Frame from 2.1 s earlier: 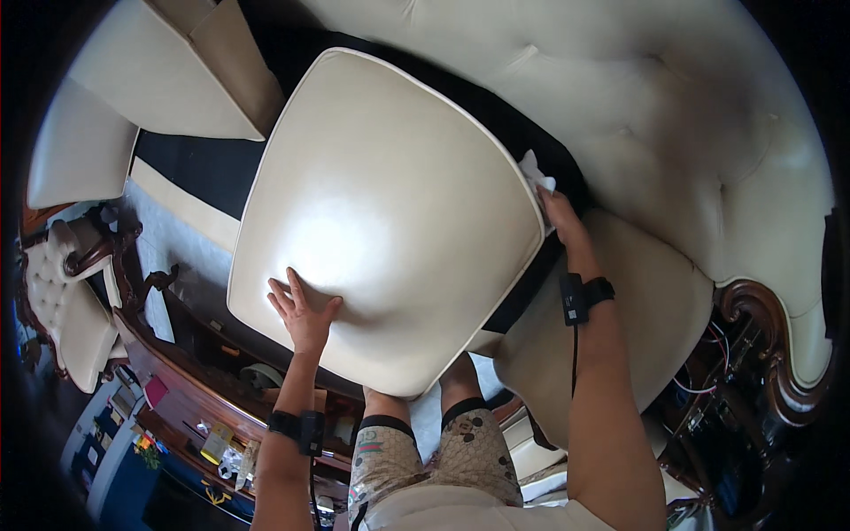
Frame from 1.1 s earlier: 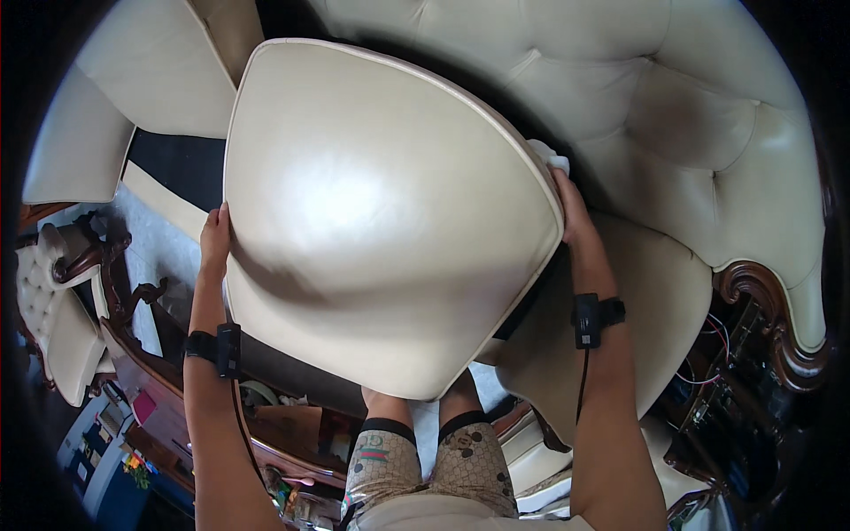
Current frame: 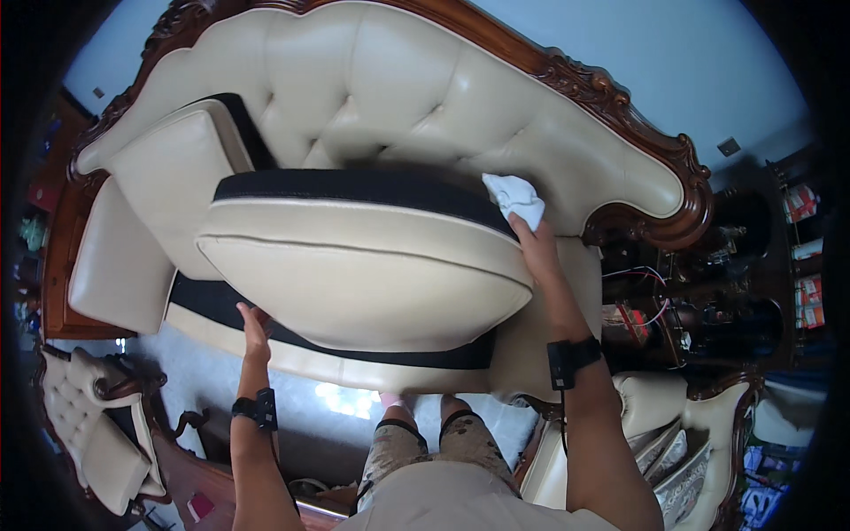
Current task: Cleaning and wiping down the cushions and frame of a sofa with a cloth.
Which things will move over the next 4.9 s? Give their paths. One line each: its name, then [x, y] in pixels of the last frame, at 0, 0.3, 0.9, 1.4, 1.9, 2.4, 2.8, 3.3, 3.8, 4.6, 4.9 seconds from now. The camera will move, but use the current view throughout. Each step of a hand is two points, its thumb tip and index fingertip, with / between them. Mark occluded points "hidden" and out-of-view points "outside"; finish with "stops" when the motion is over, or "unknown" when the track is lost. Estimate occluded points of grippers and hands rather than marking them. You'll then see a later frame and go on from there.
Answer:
cream leather seat cushion with black underside: [365, 259] [346, 299] [362, 325] [325, 298] [345, 307] [348, 298] [383, 283] [387, 294] [412, 281] [375, 268] [398, 247]
white cleaning cloth: [515, 199] [499, 229] [522, 246] [493, 270] [323, 222] [486, 255] [338, 218] [567, 254] [338, 233] [327, 321] [285, 217]
left hand: [239, 303]/[264, 302] [179, 299]/[195, 280] [231, 270]/[223, 243] [231, 232]/[230, 213] [234, 214]/[239, 203] [256, 212]/[256, 192] [229, 205]/[238, 195] [288, 243]/[296, 198] [284, 217]/[292, 185] [333, 189]/[348, 148] [336, 150]/[355, 121]
right hand: [510, 216]/[511, 209] [500, 253]/[508, 237] [515, 261]/[534, 244] [452, 251]/[479, 240] [306, 252]/[321, 208] [441, 275]/[483, 252] [308, 261]/[327, 218] [554, 264]/[570, 266] [305, 280]/[307, 250] [324, 310]/[334, 305] [245, 249]/[267, 236]

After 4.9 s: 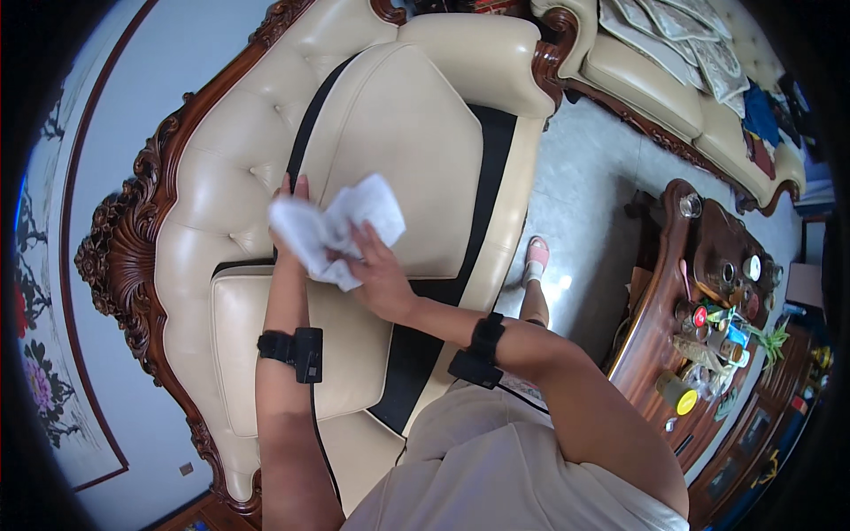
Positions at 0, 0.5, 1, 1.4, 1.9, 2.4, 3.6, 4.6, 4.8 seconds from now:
cream leather seat cushion with black underside: [392, 159] [388, 160] [397, 156] [397, 169] [409, 141] [387, 159] [385, 184] [367, 222] [382, 197]
white cleaning cloth: [337, 228] [411, 203] [454, 135] [392, 128] [466, 117] [402, 80] [480, 130] [451, 287] [390, 243]
left hand: [303, 188]/[288, 176] [294, 193]/[283, 188] [310, 191]/[290, 187] [329, 151]/[297, 147] [335, 152]/[312, 152] [330, 201]/[302, 201] [331, 277]/[304, 273] [324, 229]/[301, 224] [341, 223]/[319, 204]
right hand: [354, 275]/[348, 250] [393, 236]/[398, 212] [435, 150]/[446, 140] [380, 162]/[387, 139] [449, 125]/[458, 115] [403, 89]/[414, 90] [471, 130]/[476, 143] [423, 265]/[426, 249] [358, 223]/[363, 190]

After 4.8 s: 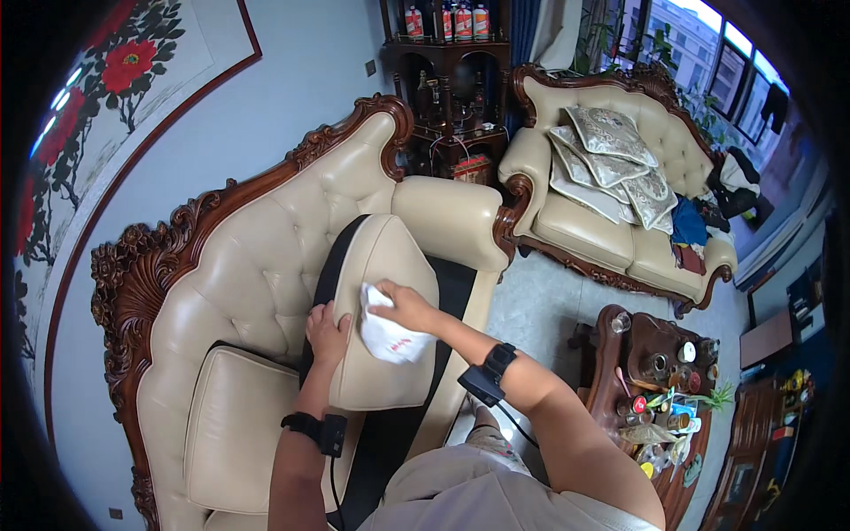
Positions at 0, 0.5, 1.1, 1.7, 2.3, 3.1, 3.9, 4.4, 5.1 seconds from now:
cream leather seat cushion with black underside: [379, 305] [399, 308] [395, 289] [394, 291] [400, 295] [389, 291] [384, 281] [366, 290] [368, 278]
white cleaning cloth: [390, 329] [404, 294] [366, 334] [368, 345] [386, 308] [370, 317] [393, 257] [394, 296] [418, 317]
left hand: [346, 319]/[330, 302] [381, 324]/[371, 301] [311, 311]/[330, 298] [318, 314]/[330, 302] [332, 314]/[341, 302] [326, 310]/[333, 299] [350, 306]/[328, 289] [330, 308]/[305, 295] [328, 309]/[307, 289]
right hand: [372, 311]/[375, 292] [389, 273]/[388, 257] [356, 363]/[343, 343] [360, 379]/[342, 360] [370, 327]/[362, 303] [364, 341]/[352, 321] [385, 266]/[385, 239] [392, 286]/[397, 275] [414, 300]/[415, 300]

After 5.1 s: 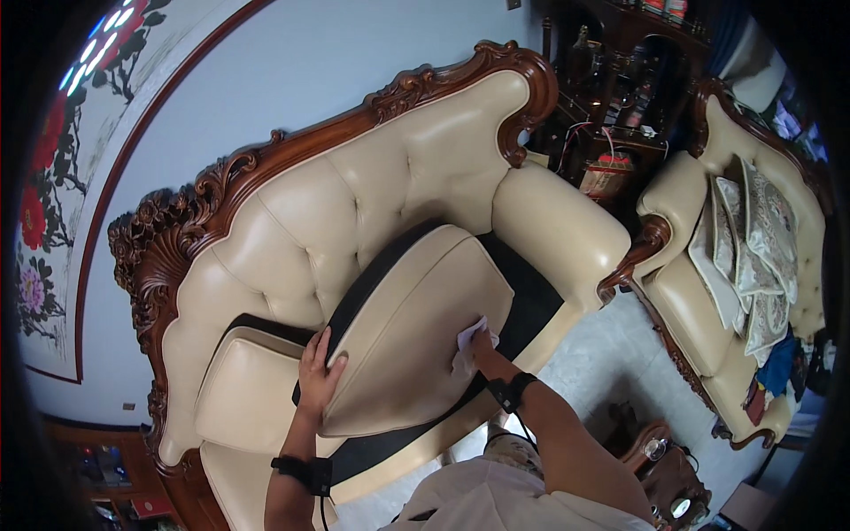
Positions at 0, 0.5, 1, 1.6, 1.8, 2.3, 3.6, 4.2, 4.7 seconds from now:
cream leather seat cushion with black underside: [409, 332] [397, 336] [399, 358] [389, 376] [373, 398] [383, 400] [414, 417] [419, 360] [421, 356]
white cleaning cloth: [471, 342] [485, 285] [488, 280] [368, 382] [396, 332] [332, 435] [358, 478] [477, 263] [510, 264]
left hand: [346, 360]/[328, 328] [345, 364]/[327, 334] [352, 370]/[337, 344] [310, 376]/[313, 353] [306, 387]/[310, 361] [273, 397]/[297, 371] [312, 424]/[335, 403] [338, 383]/[334, 369] [304, 420]/[314, 422]
right hand: [476, 324]/[478, 319] [482, 281]/[487, 264] [486, 265]/[492, 254] [376, 399]/[354, 388] [393, 332]/[382, 314] [334, 453]/[316, 440] [375, 492]/[355, 492] [473, 251]/[472, 237] [487, 247]/[477, 255]

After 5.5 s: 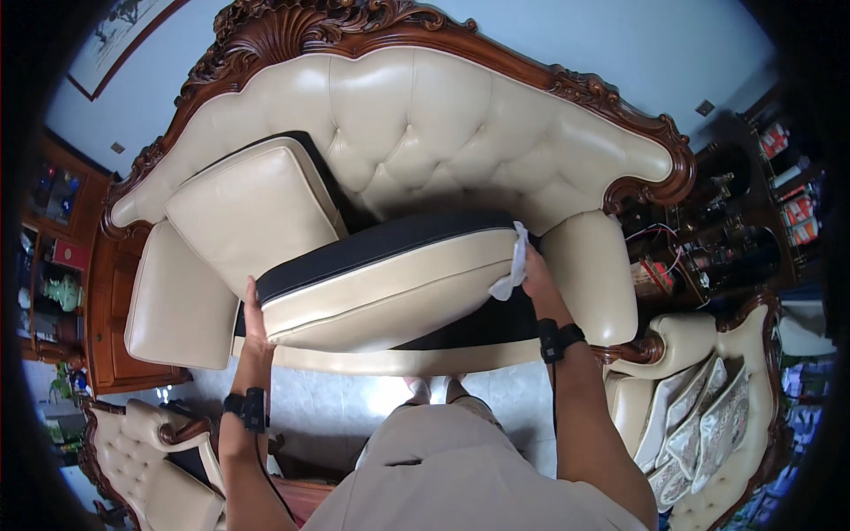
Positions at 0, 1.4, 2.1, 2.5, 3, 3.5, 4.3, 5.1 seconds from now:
cream leather seat cushion with black underside: [392, 285] [327, 250] [327, 267] stops
white cleaning cloth: [513, 263] [465, 177] [433, 99] [455, 126] [466, 162] [431, 188] [412, 203] [422, 199]
left hand: [249, 280]/[279, 277] [307, 247]/[288, 199] [361, 193]/[340, 180] [415, 146]/[437, 157] [425, 151]/[429, 151] [427, 148]/[432, 155] [404, 154]/[421, 170] [392, 174]/[375, 177]
right hand: [520, 238]/[506, 238] [482, 152]/[480, 158] [459, 66]/[434, 74] [472, 81]/[441, 91] [505, 116]/[475, 120] [447, 198]/[435, 171] [477, 190]/[479, 175] [436, 174]/[418, 174]

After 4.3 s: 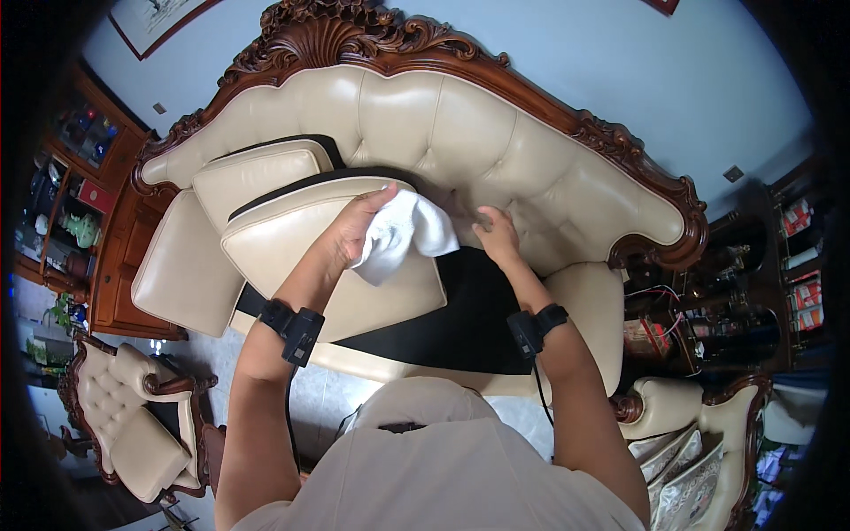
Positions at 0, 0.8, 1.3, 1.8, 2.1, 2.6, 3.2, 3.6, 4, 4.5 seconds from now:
white cleaning cloth: [401, 232] [416, 228] [405, 196] [478, 110] [454, 97] [449, 90] [599, 150] [563, 127] [658, 188] [590, 140]
left hand: [401, 187]/[416, 203] [390, 203]/[381, 198] [385, 184]/[405, 194] [318, 211]/[305, 187] [322, 214]/[309, 177] [333, 182]/[319, 168] [498, 98]/[500, 75] [510, 101]/[510, 78] [512, 100]/[512, 77] unknown
right hand: [476, 226]/[482, 212] [430, 208]/[416, 204] [404, 192]/[407, 184] [474, 113]/[492, 105] [441, 106]/[451, 82] [440, 107]/[434, 84] [586, 154]/[600, 138] [553, 135]/[561, 116] [643, 194]/[654, 177] [583, 145]/[592, 128]

